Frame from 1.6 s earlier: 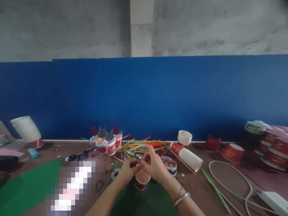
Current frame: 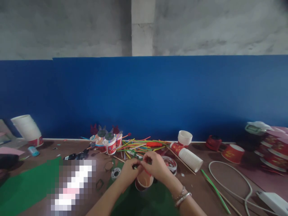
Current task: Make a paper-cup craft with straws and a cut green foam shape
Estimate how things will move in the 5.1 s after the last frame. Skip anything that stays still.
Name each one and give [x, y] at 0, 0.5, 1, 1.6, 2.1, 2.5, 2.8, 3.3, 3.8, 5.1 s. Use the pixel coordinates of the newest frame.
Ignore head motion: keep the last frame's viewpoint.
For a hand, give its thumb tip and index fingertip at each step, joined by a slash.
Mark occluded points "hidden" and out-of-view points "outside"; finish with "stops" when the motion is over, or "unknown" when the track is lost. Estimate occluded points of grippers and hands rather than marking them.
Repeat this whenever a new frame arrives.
red paper cup with straw arms: [144, 181] [143, 187] [142, 181] [139, 174] [139, 175] [140, 175] [140, 175] [143, 176] [142, 182] [143, 181]
left hand: [142, 166]/[144, 167] [147, 172]/[147, 174] [142, 164]/[141, 166] [136, 162]/[138, 166] [137, 164]/[139, 168] [137, 164]/[139, 168] [138, 164]/[139, 167] [140, 166]/[140, 167] [139, 169]/[142, 156] [142, 163]/[141, 165]
right hand: [144, 162]/[144, 162] [145, 172]/[146, 170] [153, 151]/[151, 152] [143, 161]/[140, 165] [143, 163]/[140, 167] [143, 163]/[140, 167] [144, 164]/[142, 167] [160, 152]/[157, 151] [141, 166]/[137, 170] [149, 156]/[145, 154]

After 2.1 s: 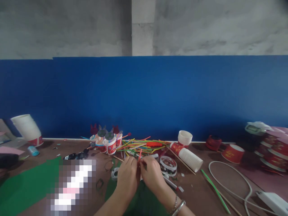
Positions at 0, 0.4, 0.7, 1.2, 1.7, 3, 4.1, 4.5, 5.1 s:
red paper cup with straw arms: [140, 175] [140, 175] [140, 175] [144, 176] [142, 182] [143, 181] [143, 181] [143, 183] [142, 187]
left hand: [137, 163]/[139, 168] [137, 164]/[139, 168] [138, 163]/[139, 167] [140, 166]/[141, 167] [139, 169]/[142, 156] [142, 163]/[141, 164] [143, 165]/[144, 159] [142, 166]/[145, 159] [142, 163]/[144, 161]
right hand: [143, 162]/[140, 167] [143, 163]/[140, 167] [144, 164]/[142, 167] [160, 152]/[157, 151] [141, 166]/[137, 170] [149, 156]/[145, 154] [146, 157]/[143, 157] [146, 158]/[140, 154] [144, 159]/[143, 161]

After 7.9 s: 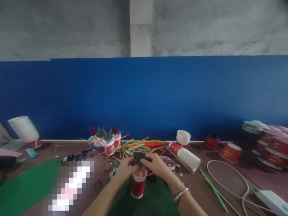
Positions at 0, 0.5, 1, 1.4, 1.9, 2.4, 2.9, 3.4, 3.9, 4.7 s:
red paper cup with straw arms: [138, 184] [139, 186] [137, 187] [140, 191] [140, 190] [142, 187] [139, 179] [136, 173] [135, 173] [133, 182]
dark green foam cutout: [140, 158] [140, 158] [139, 160] [138, 161] [139, 159] [140, 160] [137, 159] [135, 153] [132, 152] [133, 158]
left hand: [140, 167]/[141, 164] [141, 165]/[141, 165] [139, 165]/[140, 165] [142, 165]/[142, 168] [140, 159]/[133, 170] [140, 163]/[139, 166] [138, 161]/[138, 163] [133, 158]/[132, 150] [133, 156]/[132, 151] [133, 162]/[133, 153]
right hand: [142, 161]/[143, 166] [143, 161]/[146, 166] [142, 156]/[145, 162] [141, 159]/[145, 165] [141, 166]/[141, 164] [143, 165]/[144, 168] [142, 161]/[143, 169] [142, 189]/[139, 193] [141, 210]/[138, 211] [137, 190]/[133, 191]

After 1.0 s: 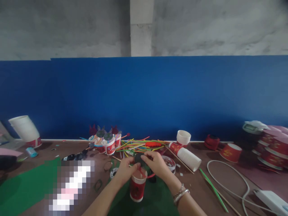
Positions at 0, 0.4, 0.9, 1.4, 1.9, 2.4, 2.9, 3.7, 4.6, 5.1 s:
red paper cup with straw arms: [138, 187] [141, 191] [140, 190] [143, 187] [139, 179] [136, 173] [135, 173] [134, 181] [136, 184] [136, 184]
dark green foam cutout: [140, 160] [138, 161] [139, 159] [141, 160] [138, 159] [135, 153] [133, 152] [133, 157] hidden hidden
thin white tape roll: [168, 163] [168, 163] [168, 163] [168, 163] [168, 163] [168, 163] [168, 163] [168, 163] [164, 161] [150, 154]
left hand: [140, 165]/[141, 165] [142, 165]/[142, 168] [141, 159]/[134, 170] [141, 163]/[140, 166] [138, 160]/[138, 163] [133, 158]/[133, 150] [133, 155]/[132, 150] [133, 162]/[133, 152] [140, 160]/[141, 161] [140, 166]/[143, 151]
right hand: [142, 156]/[145, 162] [141, 159]/[146, 165] [142, 165]/[142, 163] [144, 165]/[144, 167] [143, 161]/[143, 169] [142, 189]/[140, 193] [141, 210]/[139, 210] [138, 190]/[134, 191] [167, 165]/[164, 165] [150, 160]/[148, 161]

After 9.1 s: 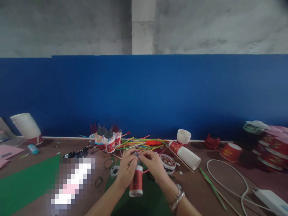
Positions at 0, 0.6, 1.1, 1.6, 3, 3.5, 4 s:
left hand: [136, 157]/[141, 161] [134, 154]/[134, 156] [136, 158]/[138, 157] stops
right hand: [139, 155]/[140, 159] [141, 154]/[140, 158] [141, 156]/[138, 159] [140, 155]/[138, 159] [141, 157]/[140, 163] [142, 158]/[142, 163] [146, 158]/[139, 151]

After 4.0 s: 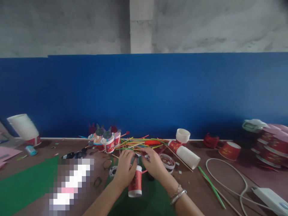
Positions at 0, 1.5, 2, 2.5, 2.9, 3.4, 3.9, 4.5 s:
red paper cup with straw arms: [135, 182] [139, 195] [141, 195] [135, 190] [134, 192] [135, 193] [135, 191] [132, 190]
dark green foam cutout: hidden [142, 164] [143, 165] [138, 162] [138, 164] [139, 165] [138, 163] [136, 164]
dark green foam cutout: hidden [144, 163] [144, 163] [140, 161] [139, 163] [140, 164] [138, 162] [136, 163]
white marker pen: hidden hidden hidden hidden [151, 155] [151, 155] [157, 147] [144, 153]
left hand: [135, 159]/[138, 158] [140, 166]/[137, 153] [140, 167]/[138, 154] [135, 164]/[134, 156] [136, 162]/[134, 165] [137, 162]/[136, 166] [135, 160]/[136, 164] [131, 162]/[134, 161]
right hand: [145, 158]/[138, 151] [145, 154]/[144, 153] [145, 159]/[142, 151] [147, 155]/[143, 146] [164, 156]/[161, 157] [156, 156]/[150, 151] [158, 149]/[156, 146] [147, 159]/[143, 154]

